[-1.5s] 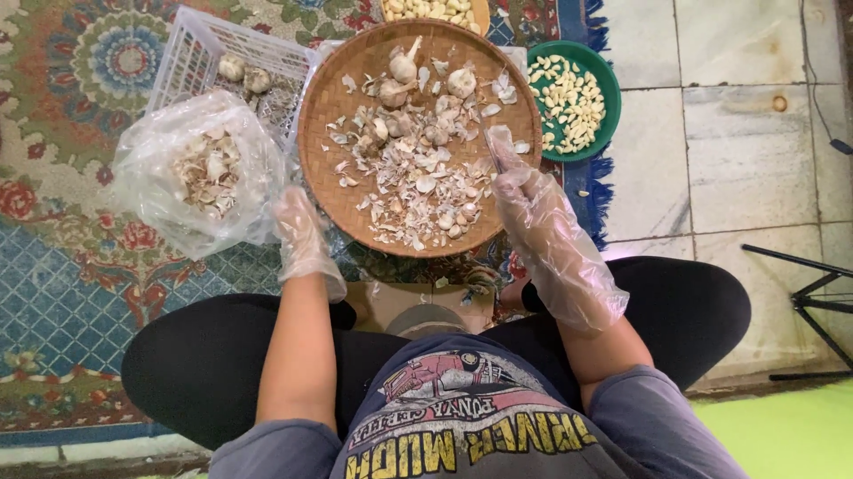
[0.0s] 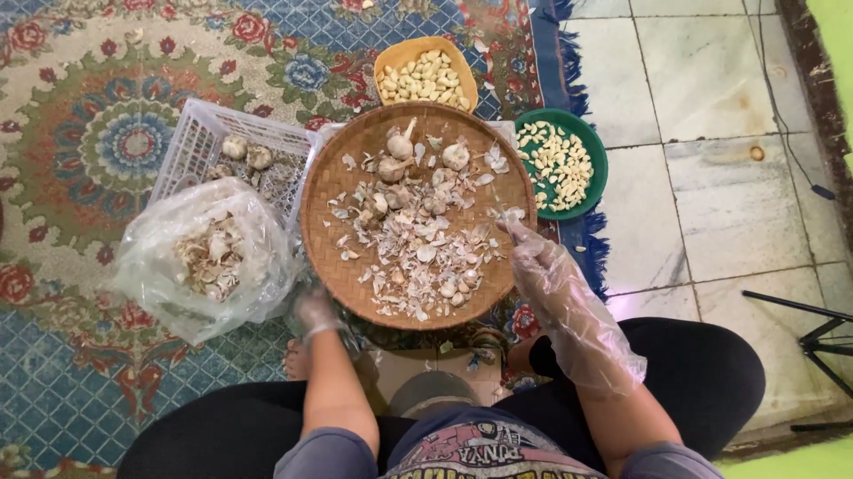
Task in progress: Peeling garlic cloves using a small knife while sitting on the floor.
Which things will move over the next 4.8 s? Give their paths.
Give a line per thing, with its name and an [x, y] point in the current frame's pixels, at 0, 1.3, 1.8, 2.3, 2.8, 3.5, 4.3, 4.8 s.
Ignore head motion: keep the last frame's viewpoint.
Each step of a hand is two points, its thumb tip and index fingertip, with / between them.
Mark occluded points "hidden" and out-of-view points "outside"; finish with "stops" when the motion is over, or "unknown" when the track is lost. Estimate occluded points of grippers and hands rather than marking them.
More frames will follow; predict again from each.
small knife: [508, 230] [456, 297] [450, 294] [445, 306] [452, 298] [451, 305] [454, 268] [444, 292]
garlic clove: hidden [428, 280] [438, 270] [436, 282] [438, 276] [436, 280] [445, 287] [446, 279]
left hand: [325, 288]/[323, 294] [435, 290]/[430, 274] [436, 287]/[443, 267] [431, 290]/[439, 268] [427, 291]/[435, 271] [431, 294]/[433, 277] [444, 290]/[449, 273] [441, 287]/[444, 283]
right hand: [521, 255]/[497, 227] [484, 328]/[444, 284] [481, 327]/[449, 284] [471, 338]/[448, 290] [476, 332]/[445, 289] [479, 338]/[441, 284] [468, 287]/[469, 296] [474, 317]/[451, 266]

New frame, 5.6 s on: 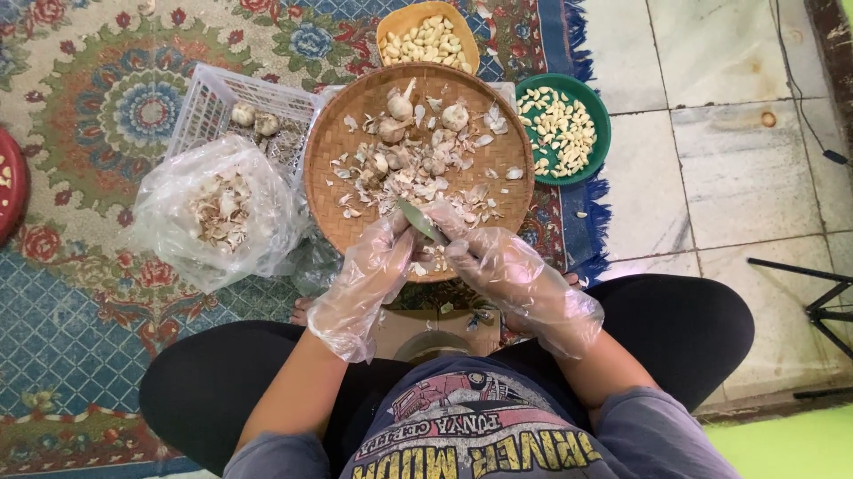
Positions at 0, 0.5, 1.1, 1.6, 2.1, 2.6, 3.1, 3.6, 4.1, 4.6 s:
small knife: [425, 225] [470, 209] [427, 233] [431, 217] [454, 204] [436, 225] [465, 211] [448, 221] [469, 216] [436, 223]
garlic clove: [433, 229] [437, 230] [427, 222] [415, 216] [427, 206] [434, 209] [433, 199] [441, 199] [436, 204] [431, 205]
left hand: [413, 227]/[428, 214] [430, 231]/[447, 221] [424, 230]/[430, 212] [429, 215]/[429, 217] [432, 217]/[424, 196] [442, 219]/[440, 197] [430, 213]/[438, 187] [434, 204]/[447, 187] [431, 209]/[440, 194] [424, 208]/[435, 197]
right hand: [448, 256]/[447, 243] [479, 222]/[482, 225] [452, 261]/[425, 210] [453, 256]/[459, 257] [476, 244]/[446, 216] [465, 269]/[433, 219] [468, 252]/[487, 256] [467, 254]/[447, 206] [467, 249]/[461, 245] [454, 257]/[438, 208]

